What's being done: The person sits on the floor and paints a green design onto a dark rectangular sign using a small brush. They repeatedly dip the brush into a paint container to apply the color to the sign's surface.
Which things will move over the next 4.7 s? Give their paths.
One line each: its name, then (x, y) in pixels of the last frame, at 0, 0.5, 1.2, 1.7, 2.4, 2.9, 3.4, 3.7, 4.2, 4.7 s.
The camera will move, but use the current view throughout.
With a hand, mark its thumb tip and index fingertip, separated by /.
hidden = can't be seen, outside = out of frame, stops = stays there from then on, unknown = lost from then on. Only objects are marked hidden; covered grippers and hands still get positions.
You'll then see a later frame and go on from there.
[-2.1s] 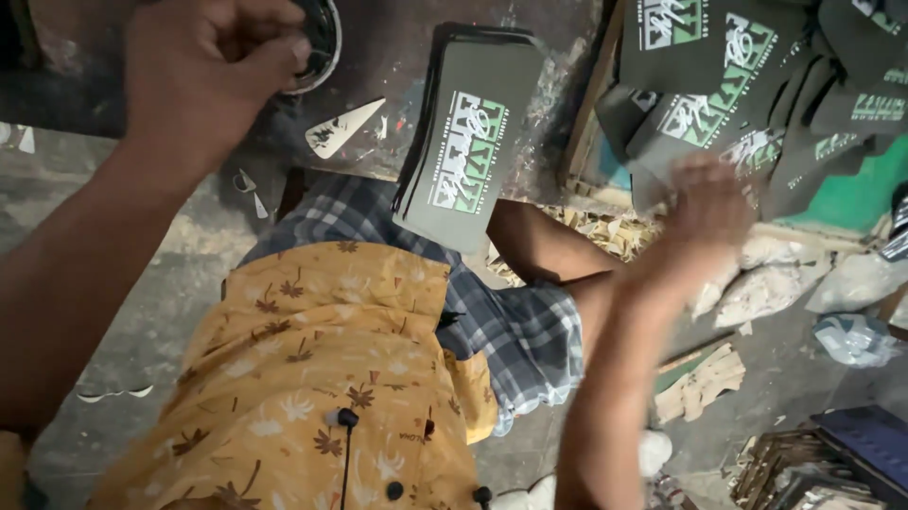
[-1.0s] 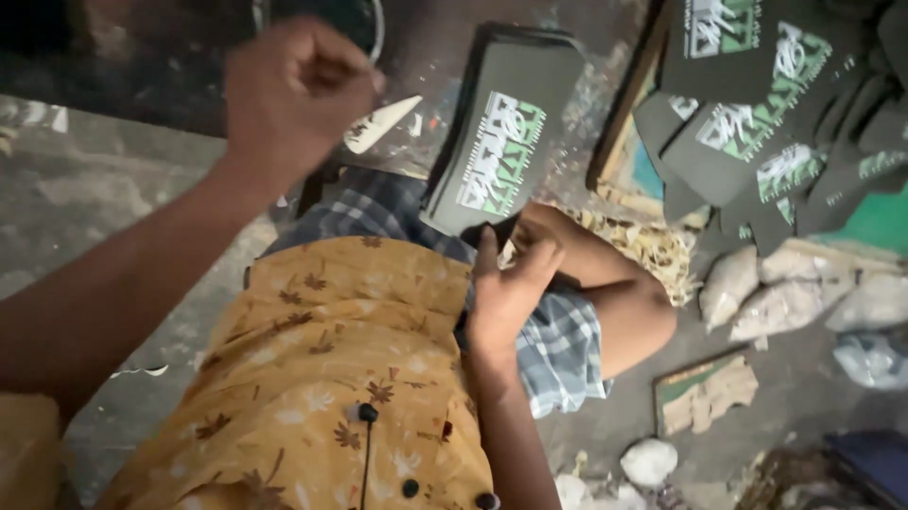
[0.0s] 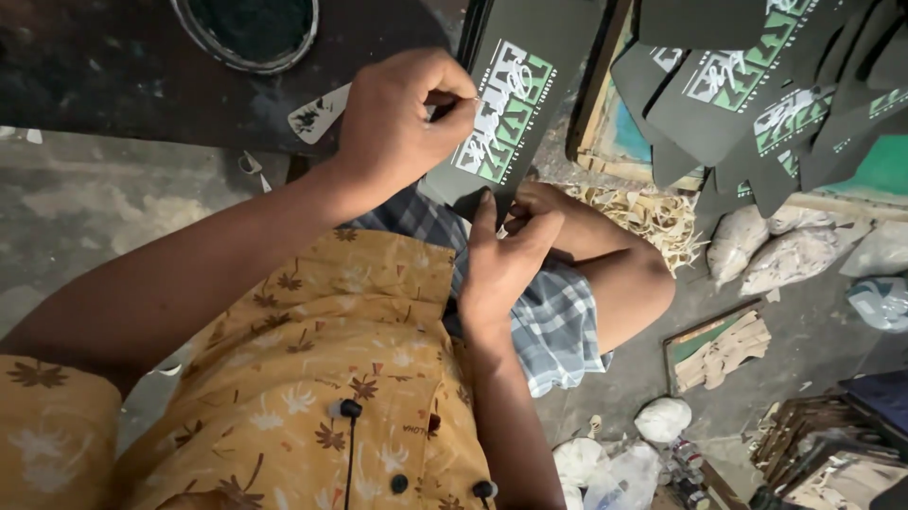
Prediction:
dark rectangular sign with green and white print: (511, 96) (511, 102) (512, 99) (513, 99) (503, 106) (493, 111) (493, 110) (501, 104) (509, 105) (515, 108)
small thin brush: (474, 99) (482, 106) hidden hidden hidden hidden hidden (397, 47) (497, 59) (527, 57)
left hand: (477, 98)/(462, 96) (481, 102)/(463, 101) (475, 110)/(461, 107) (475, 108)/(463, 104) (354, 56)/(348, 48) (237, 14)/(230, 14) outside (384, 41)/(374, 42) (493, 62)/(485, 59) (525, 58)/(513, 60)
right hand: (488, 199)/(515, 205) (483, 201)/(511, 161) (479, 203)/(506, 161) (480, 203)/(506, 160) (480, 209)/(505, 166) (488, 216)/(505, 175) (487, 216)/(504, 172) (482, 210)/(503, 163) stops

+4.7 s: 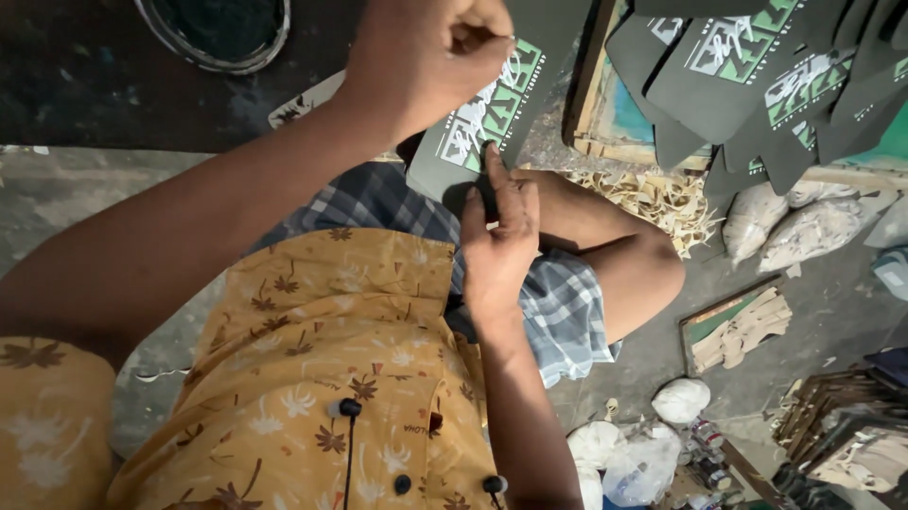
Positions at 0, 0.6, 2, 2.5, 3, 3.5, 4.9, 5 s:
small thin brush: (509, 38) (530, 44) (470, 67) (456, 126) (457, 125) (458, 122) (447, 112) hidden
left hand: (508, 40)/(494, 42) (520, 40)/(513, 43) (466, 68)/(451, 73) (451, 126)/(440, 123) (452, 122)/(438, 126) (453, 123)/(439, 127) (436, 109)/(426, 113) (326, 71)/(321, 65)

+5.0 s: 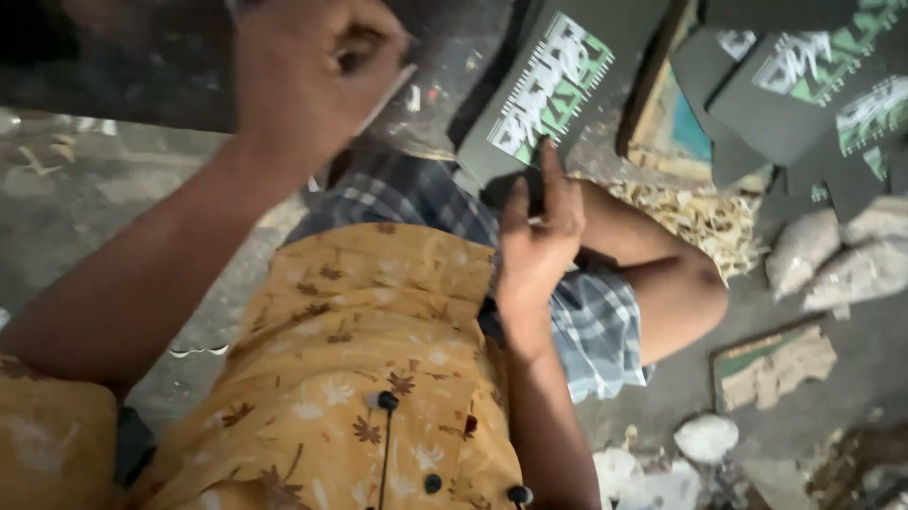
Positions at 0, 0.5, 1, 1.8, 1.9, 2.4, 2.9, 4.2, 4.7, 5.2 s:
small thin brush: hidden hidden hidden (514, 106) (518, 107) (519, 107) (510, 100) (505, 125) (526, 96) (534, 93)
left hand: (387, 54)/(383, 48) (283, 8)/outside outside (513, 104)/(494, 101) (512, 104)/(495, 105) (508, 103)/(492, 108) (504, 100)/(491, 98) (501, 129)/(490, 125) (519, 94)/(509, 94) (530, 88)/(516, 85)
right hand: (522, 187)/(547, 140) (521, 192)/(546, 148) (521, 193)/(546, 148) (497, 197)/(550, 139) (498, 197)/(552, 140) (497, 195)/(554, 140) (518, 189)/(583, 142) (547, 174)/(598, 143) (539, 186)/(569, 136) (538, 188)/(564, 134)

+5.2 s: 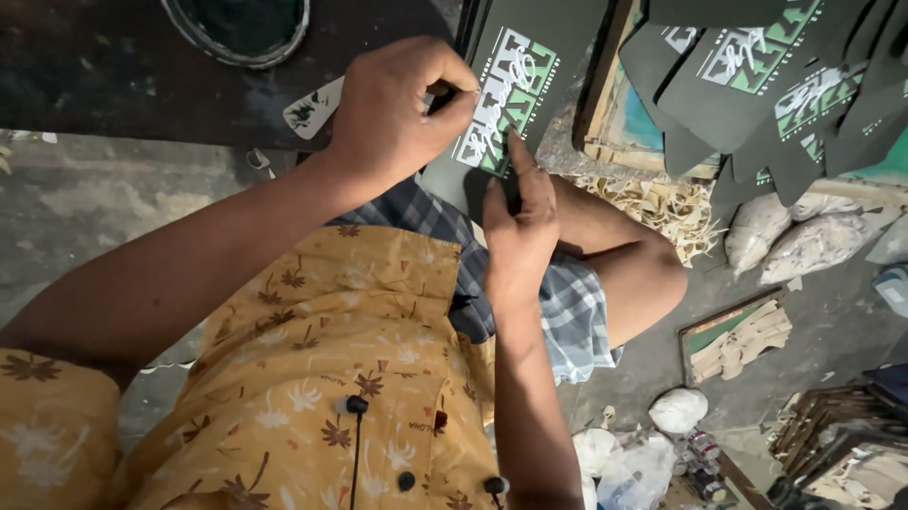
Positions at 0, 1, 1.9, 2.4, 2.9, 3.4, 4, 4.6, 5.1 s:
small thin brush: (480, 93) (478, 101) (222, 3) (241, 6) (501, 66) (507, 66) (502, 70) outside (318, 21)
left hand: (476, 89)/(462, 86) (472, 97)/(459, 95) (209, 9)/(203, 6) (230, 12)/(226, 13) (498, 65)/(484, 56) (501, 59)/(488, 59) (494, 66)/(483, 62) (207, 11)/outside (307, 25)/(297, 22)
right hand: (495, 187)/(517, 132) (492, 187)/(515, 132) (470, 210)/(507, 151) (461, 224)/(508, 151) (464, 228)/(506, 152) (466, 225)/(510, 146) (462, 225)/(506, 147) (464, 234)/(497, 160) (462, 230)/(500, 157)

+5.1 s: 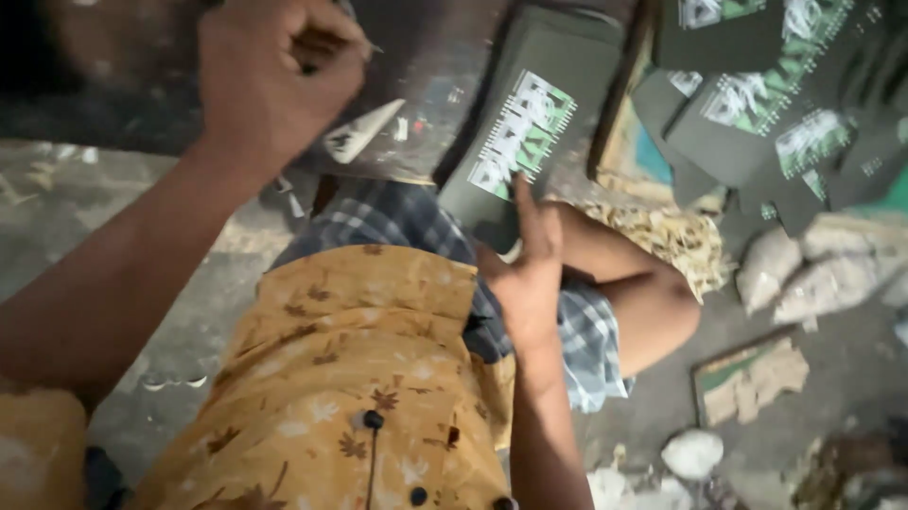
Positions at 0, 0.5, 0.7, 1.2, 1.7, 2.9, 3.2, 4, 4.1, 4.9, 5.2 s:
dark rectangular sign with green and white print: (528, 125) (543, 131) (544, 132) (545, 131) (538, 122) (549, 116) (547, 115) (541, 124) (541, 124) (545, 116) (551, 116)
small thin brush: (372, 47) (574, 92) (579, 91) (573, 91) (552, 77) (504, 143) (503, 147) (305, 44) (308, 44) (499, 145) (510, 145)
left hand: (362, 49)/(353, 47) (571, 91)/(560, 87) (575, 90)/(568, 87) (568, 88)/(564, 86) (545, 77)/(534, 80) (498, 143)/(488, 144) (498, 144)/(486, 144) (296, 51)/(290, 47) (294, 51)/(291, 46) (497, 141)/(486, 140) (505, 141)/(492, 144)
right hand: (484, 245)/(526, 178) (486, 242)/(533, 172) (485, 242)/(534, 169) (484, 240)/(532, 170) (482, 239)/(533, 168) (474, 227)/(528, 163) (474, 227)/(528, 164) (476, 232)/(524, 171) (474, 231)/(525, 171) (473, 227)/(527, 162) (479, 225)/(531, 162)

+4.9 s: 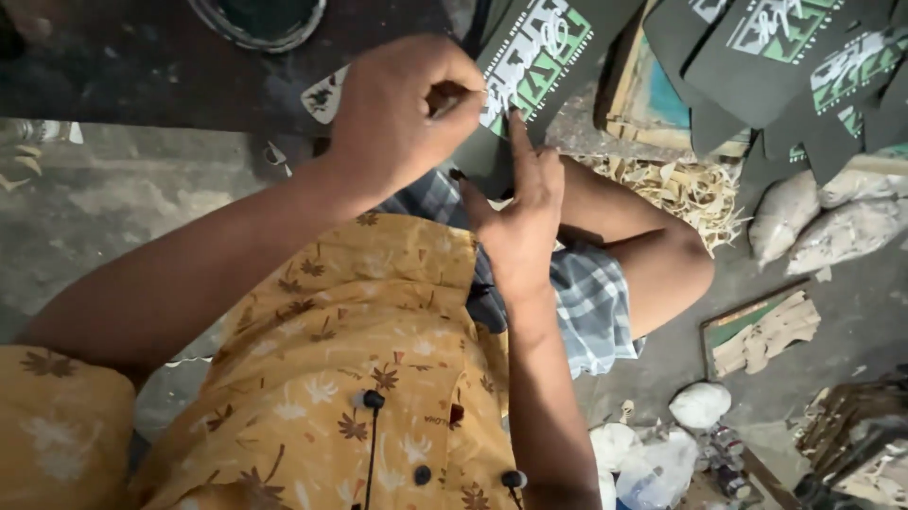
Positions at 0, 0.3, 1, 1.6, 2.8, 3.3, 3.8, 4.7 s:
small thin brush: (485, 92) (498, 93) (496, 94) (475, 86) (461, 80) (491, 94) (497, 94) (494, 78)
left hand: (483, 89)/(470, 87) (493, 88)/(477, 91) (492, 92)/(478, 93) (471, 79)/(457, 80) (455, 79)/(443, 75) (486, 92)/(474, 93) (492, 93)/(481, 94) (485, 74)/(472, 78)

